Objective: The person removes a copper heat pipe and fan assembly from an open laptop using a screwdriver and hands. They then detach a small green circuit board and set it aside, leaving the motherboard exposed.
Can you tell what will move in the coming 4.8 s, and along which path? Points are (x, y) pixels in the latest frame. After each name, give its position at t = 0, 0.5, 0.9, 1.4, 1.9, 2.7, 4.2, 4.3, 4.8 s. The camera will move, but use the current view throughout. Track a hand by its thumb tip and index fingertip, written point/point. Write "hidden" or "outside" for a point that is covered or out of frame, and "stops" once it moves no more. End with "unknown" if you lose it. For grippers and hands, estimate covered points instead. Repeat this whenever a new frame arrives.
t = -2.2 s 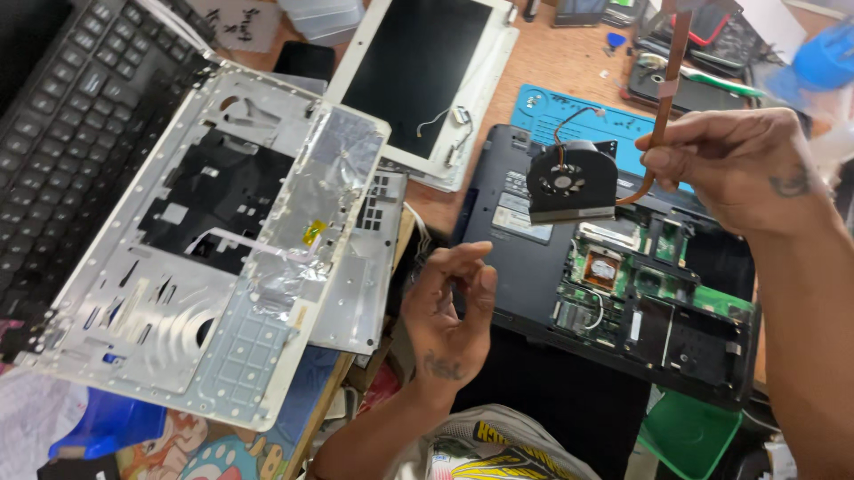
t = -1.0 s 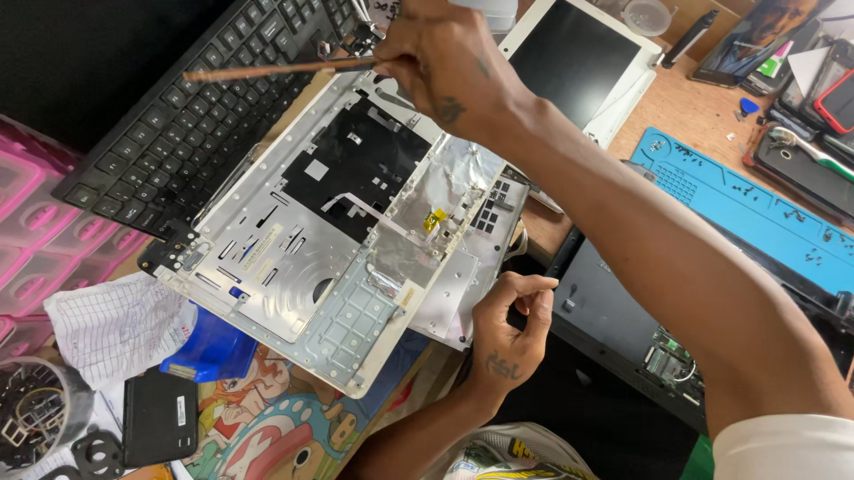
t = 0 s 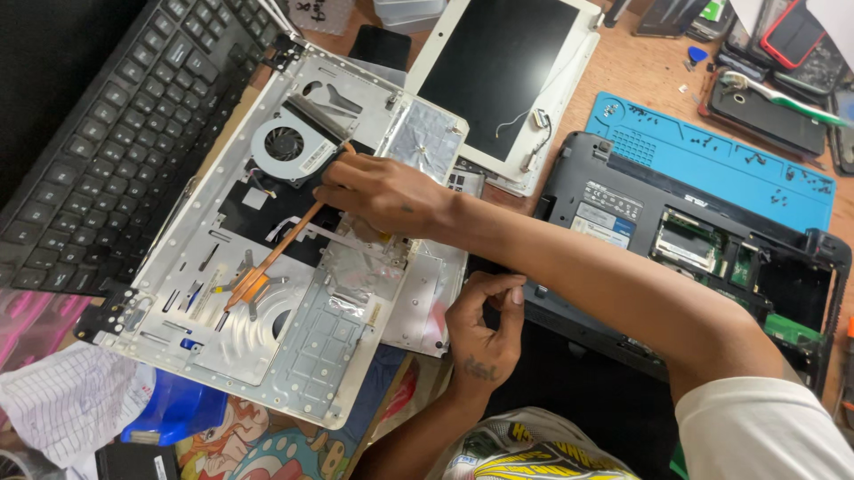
left hand: (518, 292)/(521, 282) (550, 295)/(554, 286) (638, 274)/(647, 261) (681, 249)/(681, 244) (682, 253)/(680, 249) (683, 257)/(676, 251) (682, 270)/(689, 259) (681, 271)/(688, 260) (671, 271)/(674, 261)
right hand: (352, 204)/(318, 191) (553, 193)/(541, 175) outside (822, 370)/(843, 360) (784, 357)/(800, 340) (781, 355)/(789, 340) (809, 373)/(832, 367) (808, 375)/(831, 369) (798, 369)/(818, 363)

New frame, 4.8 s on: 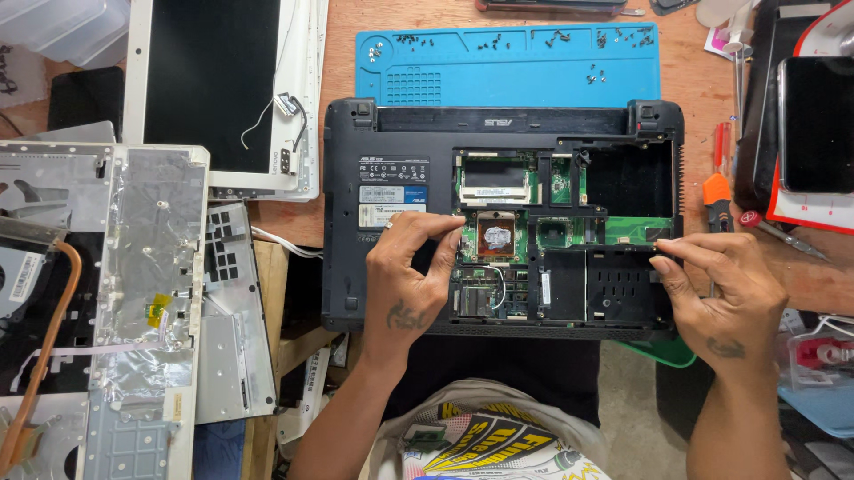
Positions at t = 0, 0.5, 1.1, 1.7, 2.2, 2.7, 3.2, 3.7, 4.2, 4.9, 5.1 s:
orange and black pry tool: (719, 211) (719, 211) (719, 211) (719, 211) (719, 211) (721, 203) (790, 235) (627, 129) (519, 190) (478, 231) (489, 244)
left hand: (460, 234)/(460, 220) (466, 231)/(465, 215) (465, 230)/(465, 216) (458, 228)/(461, 213) (462, 228)/(467, 211) (464, 225)/(467, 208) (461, 222)/(464, 206) (456, 228)/(458, 213) (449, 231)/(456, 209) stops
right hand: (654, 257)/(669, 246) (648, 242)/(659, 233) (644, 239)/(653, 230) (639, 236)/(648, 227) (809, 254)/(820, 244) (720, 255)/(753, 229) (830, 237)/(814, 222) (663, 182)/(649, 163) (544, 222)/(509, 200) (553, 255)/(517, 221) (554, 260)/(523, 228)

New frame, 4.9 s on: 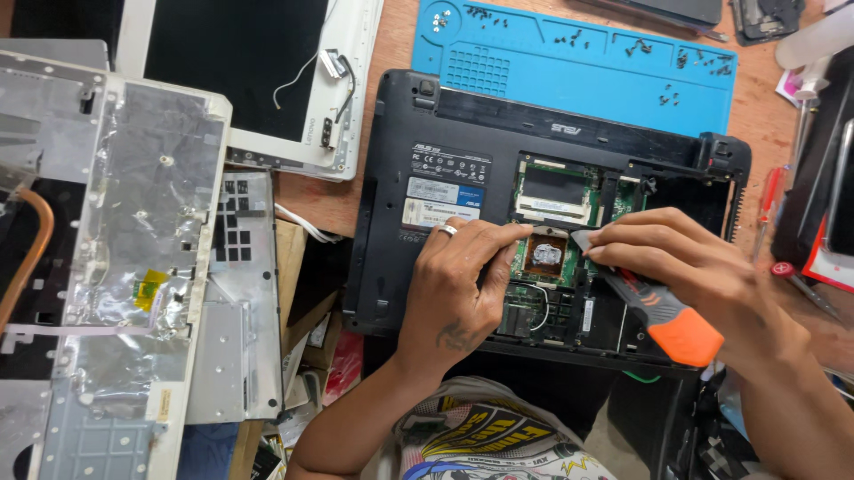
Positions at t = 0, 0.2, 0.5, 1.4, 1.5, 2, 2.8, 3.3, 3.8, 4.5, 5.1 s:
orange and black pry tool: (651, 301) (659, 318) (639, 318) (825, 289) (828, 280) (801, 271) (825, 281) stops
left hand: (515, 247)/(527, 229) (516, 248)/(527, 230) (518, 245)/(532, 227) (556, 246)/(566, 228) (568, 248)/(578, 228) (576, 236)/(588, 222) (583, 252)/(596, 226) (576, 250)/(589, 226) (577, 244)/(590, 220) (567, 243)/(575, 222) (575, 235)/(583, 214)
right hand: (630, 293)/(598, 249) (627, 297)/(601, 258) (611, 292)/(582, 254) (772, 320)/(814, 270) (763, 307)/(805, 254) (748, 296)/(774, 281) (755, 284)/(785, 258) (751, 276)/(787, 249) (783, 301)/(820, 271) (798, 227)/(829, 198) (814, 262)/(840, 238)

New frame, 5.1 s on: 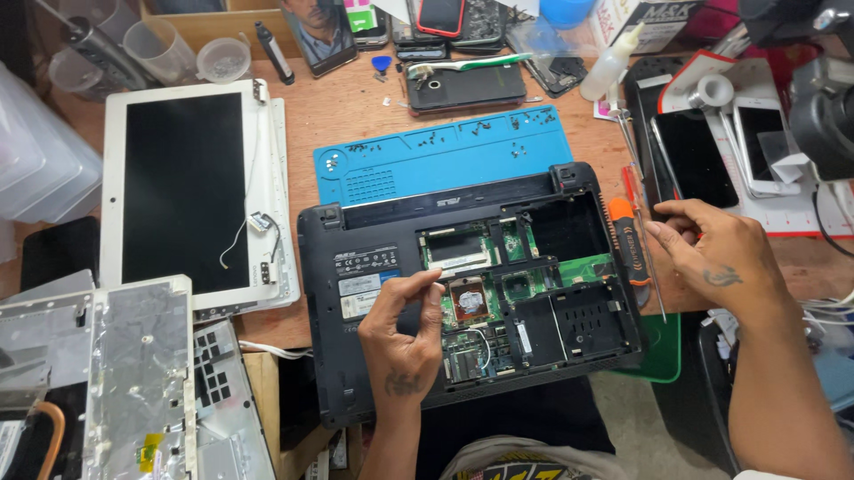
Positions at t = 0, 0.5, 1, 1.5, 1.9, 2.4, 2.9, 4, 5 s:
orange and black pry tool: (630, 247) (630, 247) (630, 247) (635, 238) (632, 238) (683, 257) (485, 342) (443, 334) (408, 323)
left hand: (438, 288)/(437, 272) (440, 285)/(439, 271) (440, 282)/(440, 270) (440, 285)/(439, 273) (442, 287)/(441, 275) (436, 289)/(436, 277) (430, 296)/(429, 280) (432, 298)/(430, 284) (419, 299)/(414, 282)
right hand: (654, 230)/(663, 206) (680, 247)/(681, 230) (661, 276)/(664, 267) (636, 270)/(651, 238) (634, 266)/(647, 231) (651, 263)/(679, 241) (503, 332)/(509, 301) (484, 328)/(479, 297) (475, 321)/(462, 283)

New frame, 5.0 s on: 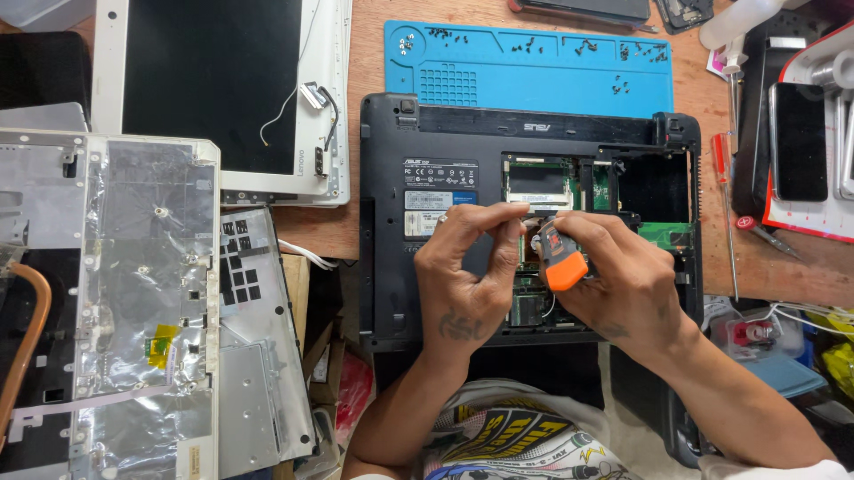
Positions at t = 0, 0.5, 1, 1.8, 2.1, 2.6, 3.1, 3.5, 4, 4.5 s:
orange and black pry tool: (559, 256) (549, 237) (554, 212) (567, 180) (564, 197) (563, 220) (572, 185) (742, 182) (727, 200) (693, 199)
left hand: (522, 227)/(525, 205) (500, 219)/(504, 201) (502, 219)/(504, 200) (498, 218)/(499, 199) (497, 219)/(498, 200) (496, 219)/(498, 201) (498, 218)/(501, 199) (501, 221)/(503, 202) (532, 234)/(537, 216) (529, 232)/(535, 214)
right hand: (552, 264)/(562, 219) (557, 247)/(560, 213) (558, 228)/(551, 204) (542, 209)/(564, 203) (550, 222)/(565, 199) (564, 226)/(556, 209) (550, 217)/(572, 208) (680, 217)/(696, 207) (728, 233)/(737, 204) (709, 225)/(724, 208)

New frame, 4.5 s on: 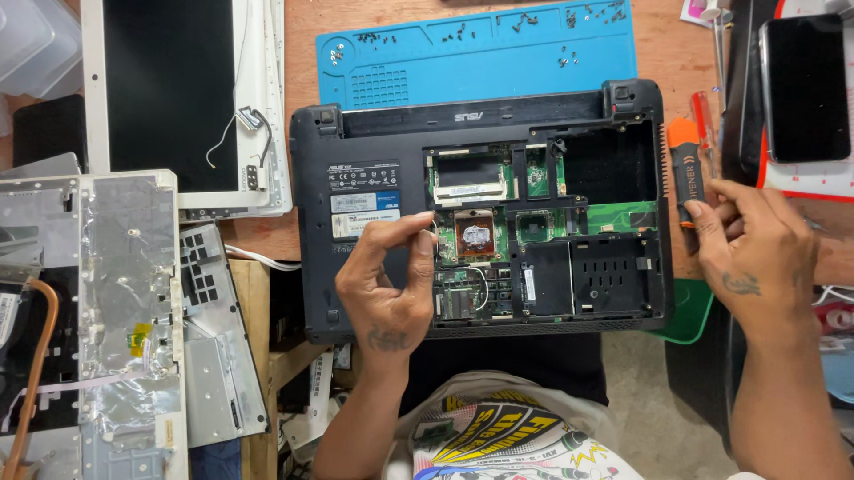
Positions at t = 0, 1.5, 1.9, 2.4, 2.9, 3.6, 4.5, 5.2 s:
long red-handled screwdriver: (709, 153) (709, 153) (709, 153) (709, 153) (709, 153) (709, 153) (712, 165) outside
left hand: (429, 235)/(428, 218) (335, 256)/(313, 227) (322, 251)/(292, 218) (320, 246)/(275, 203) (309, 254)/(272, 219) (280, 280)/(251, 262) (629, 115)/(622, 74) (631, 117)/(625, 106)
right hand: (696, 206)/(716, 186) (599, 242)/(604, 224) (657, 225)/(692, 178) (642, 192)/(667, 153) (639, 186)/(657, 146) (648, 150)/(675, 99) (724, 229)/(739, 230) (772, 164)/(780, 154)

